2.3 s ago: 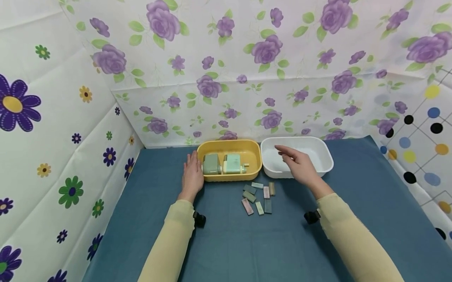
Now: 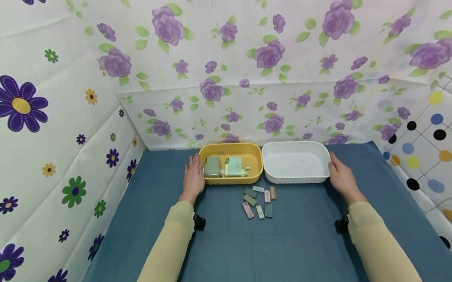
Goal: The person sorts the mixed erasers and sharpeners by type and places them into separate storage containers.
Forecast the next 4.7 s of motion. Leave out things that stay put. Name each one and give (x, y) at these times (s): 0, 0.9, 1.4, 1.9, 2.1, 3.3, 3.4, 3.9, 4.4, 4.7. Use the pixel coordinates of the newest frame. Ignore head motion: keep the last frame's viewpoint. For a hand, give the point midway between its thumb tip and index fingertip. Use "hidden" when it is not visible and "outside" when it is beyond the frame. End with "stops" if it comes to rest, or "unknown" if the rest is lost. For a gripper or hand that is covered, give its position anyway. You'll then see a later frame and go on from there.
pink eraser: (248, 210) (248, 210) (248, 210) (248, 210) (248, 209) (249, 206) (249, 203) (254, 198) (261, 191) (266, 184)
left hand: (198, 157) (191, 158) (234, 193) (245, 205) (246, 206) (248, 203) (248, 200) (251, 195) (259, 189) (264, 182)

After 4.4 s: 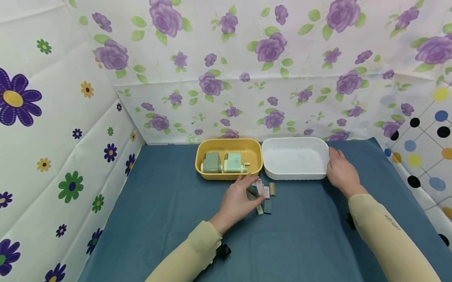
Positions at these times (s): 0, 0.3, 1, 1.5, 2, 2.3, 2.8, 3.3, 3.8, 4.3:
pink eraser: (260, 187) (265, 181) (270, 168) (270, 164) (272, 158) (275, 157) (277, 158) (275, 158) (275, 163) (277, 163)
left hand: (258, 185) (263, 178) (269, 167) (268, 164) (271, 159) stops

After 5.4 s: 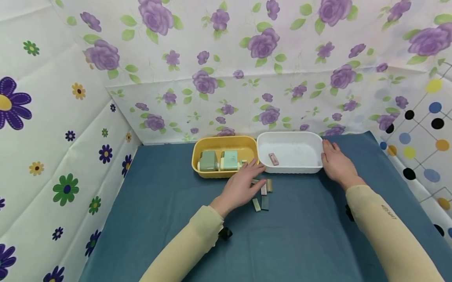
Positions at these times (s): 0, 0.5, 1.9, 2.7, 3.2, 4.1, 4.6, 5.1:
olive green eraser: hidden (245, 194) (246, 194) (246, 192) (252, 186) (265, 177) (264, 172) (263, 169)
left hand: (262, 174) (249, 189) (244, 193) (245, 188) (251, 182) (263, 174) (263, 170) (262, 167)

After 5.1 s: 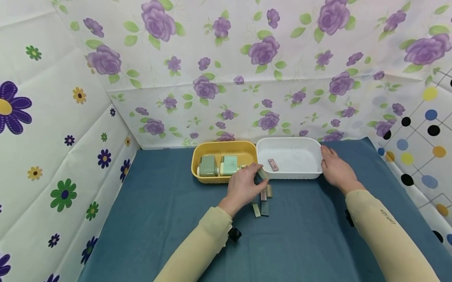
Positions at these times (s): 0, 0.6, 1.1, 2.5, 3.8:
olive green eraser: (263, 174) (264, 172) (266, 165) hidden (271, 165)
left hand: (261, 172) (263, 170) (264, 163) (262, 161) (266, 157)

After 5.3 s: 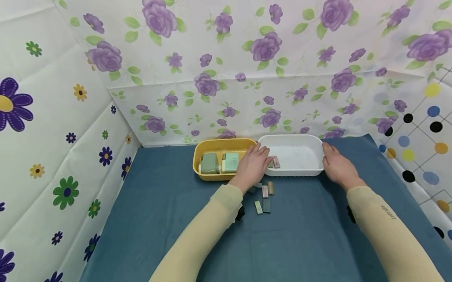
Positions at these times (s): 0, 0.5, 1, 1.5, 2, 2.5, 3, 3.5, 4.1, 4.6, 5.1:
left hand: (266, 155) (266, 161) (262, 177) (259, 194) (258, 203) (257, 206) (258, 206) (258, 206) (259, 205) (259, 205) (259, 198)

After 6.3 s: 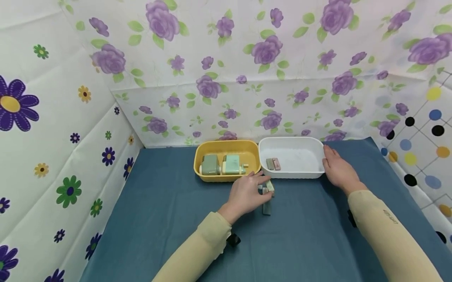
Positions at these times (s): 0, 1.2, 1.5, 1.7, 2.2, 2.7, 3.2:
light green eraser: (270, 186) (272, 164) (269, 160) (269, 160) (269, 158) (276, 156) (284, 158)
left hand: (268, 184) (271, 162) (268, 157) (267, 156) (267, 156) (274, 154) (282, 158)

